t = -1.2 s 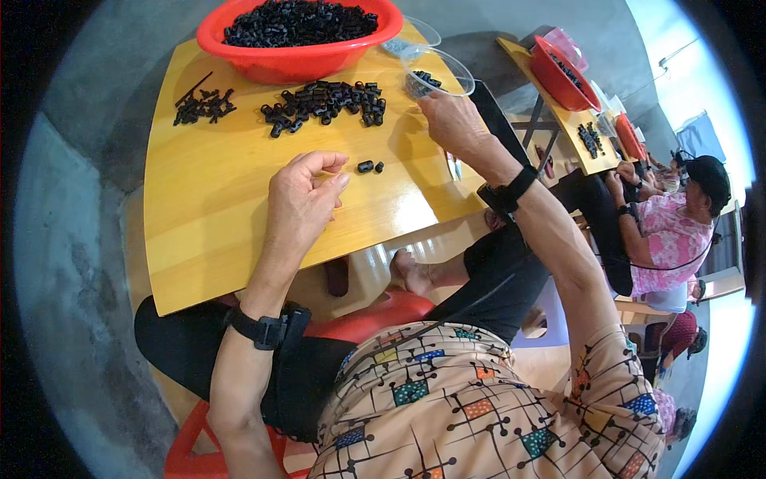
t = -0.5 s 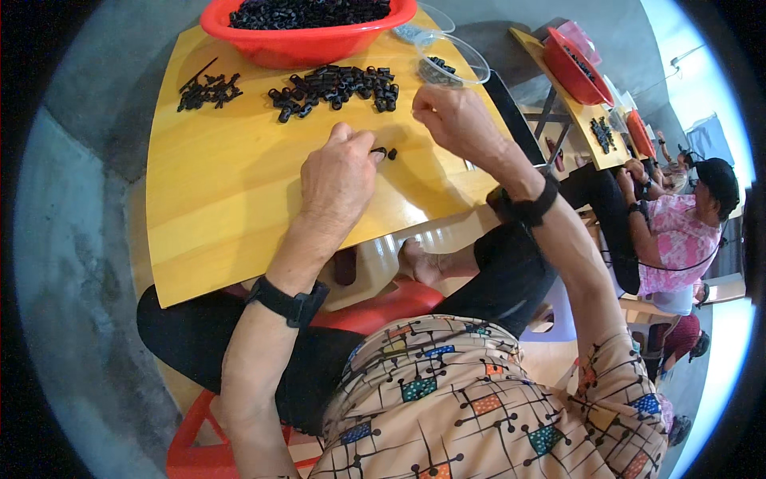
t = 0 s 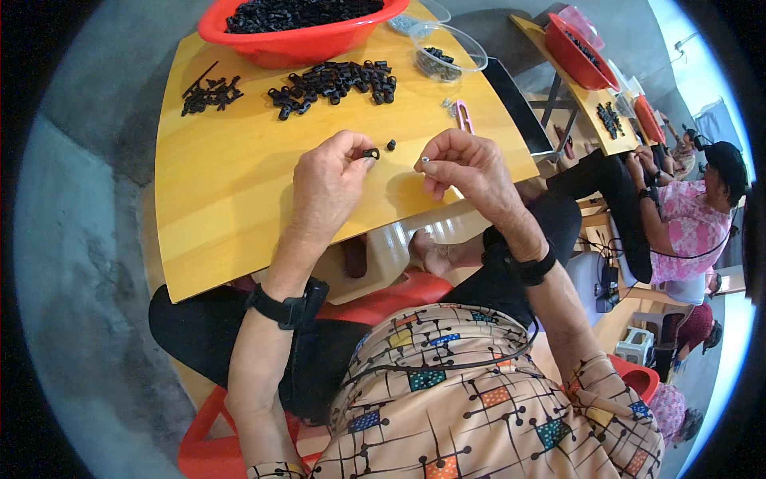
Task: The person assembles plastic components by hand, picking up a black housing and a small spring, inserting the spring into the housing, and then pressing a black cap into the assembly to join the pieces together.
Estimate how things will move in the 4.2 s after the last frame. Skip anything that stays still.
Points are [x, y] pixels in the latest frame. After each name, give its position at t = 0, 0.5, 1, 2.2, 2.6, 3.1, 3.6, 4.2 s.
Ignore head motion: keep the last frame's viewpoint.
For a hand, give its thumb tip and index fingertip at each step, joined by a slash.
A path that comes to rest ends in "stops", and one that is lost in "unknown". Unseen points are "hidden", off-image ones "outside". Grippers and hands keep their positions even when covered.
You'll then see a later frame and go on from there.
black plastic housing: [371, 153] [379, 204] [388, 222] [395, 234] [395, 236] [373, 215] [370, 216] [381, 218]
small metal spring: [425, 159] [394, 201] hidden hidden hidden hidden hidden hidden
small black cap: [391, 145] [391, 145] [391, 145] [391, 145] [391, 145] [393, 141] [416, 153] [400, 202]
left hand: [367, 158]/[367, 148] [378, 211]/[380, 196] [393, 231]/[391, 217] [400, 243]/[396, 228] [402, 245]/[397, 233] [374, 222]/[374, 211] [369, 219]/[370, 208] [377, 224]/[381, 212]
right hand: [426, 165]/[426, 163] [400, 207]/[401, 198] [401, 224]/[405, 217] [410, 227]/[408, 223] [404, 232]/[409, 232] [402, 146]/[405, 135] [416, 158]/[414, 150] [400, 218]/[399, 205]

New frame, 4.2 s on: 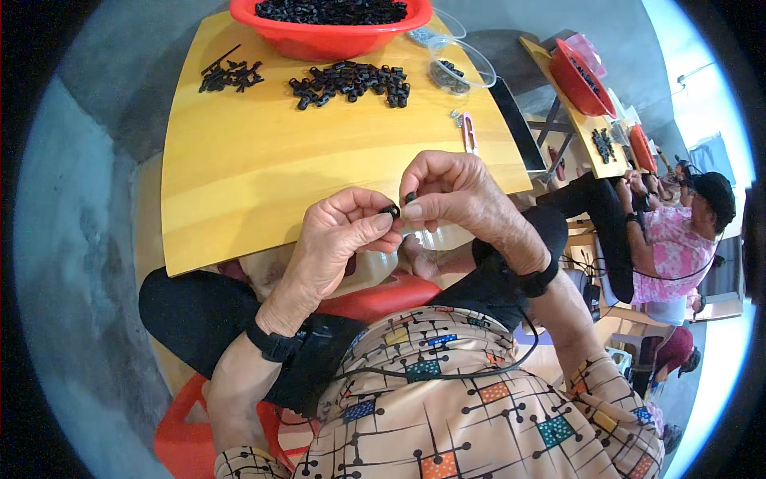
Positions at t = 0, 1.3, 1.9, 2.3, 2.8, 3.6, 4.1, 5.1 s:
black plastic housing: [390, 211] [390, 214] [388, 230] [400, 238] [434, 324] [425, 286] [418, 259] hidden
small black cap: [409, 198] [410, 220] [406, 230] [409, 237] hidden hidden hidden hidden
left hand: [386, 217]/[389, 206] [380, 220]/[389, 202] [387, 239]/[392, 220] [399, 244]/[397, 234] [433, 324]/[428, 324] [430, 309]/[426, 311] [414, 264]/[419, 259] [416, 269]/[422, 261]
right hand: [408, 213]/[408, 200] [419, 215]/[411, 209] [404, 237]/[405, 216] [412, 243]/[417, 226] [441, 340]/[447, 323] [438, 325]/[445, 304] [425, 269]/[429, 251] [368, 99]/[364, 87]

